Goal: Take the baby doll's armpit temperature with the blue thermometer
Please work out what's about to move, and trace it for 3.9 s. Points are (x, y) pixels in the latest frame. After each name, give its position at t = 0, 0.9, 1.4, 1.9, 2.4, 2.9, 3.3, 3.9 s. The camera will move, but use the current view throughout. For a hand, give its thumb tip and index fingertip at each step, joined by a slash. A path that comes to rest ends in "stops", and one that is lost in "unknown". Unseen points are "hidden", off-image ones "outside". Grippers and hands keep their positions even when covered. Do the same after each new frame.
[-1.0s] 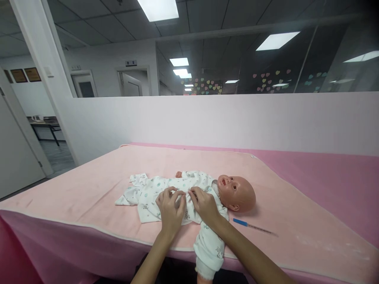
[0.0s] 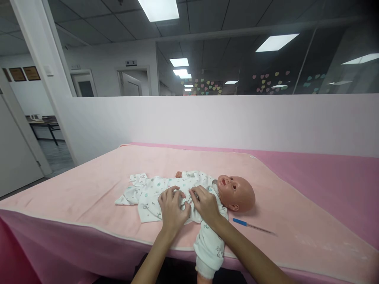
glass thermometer with blue cap: (254, 227) (254, 227) (254, 227) (254, 227) (254, 227) (263, 227) (258, 221) hidden
left hand: (183, 203)/(185, 198) (184, 197)/(184, 194) (181, 197)/(186, 193) (175, 198)/(178, 196) (172, 192)/(174, 190) (169, 189)/(167, 188) (164, 191)/(162, 188) (164, 193)/(164, 188)
right hand: (192, 192)/(191, 194) (192, 191)/(191, 194) (193, 191)/(191, 193) (195, 188)/(197, 181) (245, 221)/(244, 215) (268, 224)/(267, 230) (254, 213)/(256, 229) (234, 214)/(234, 224)

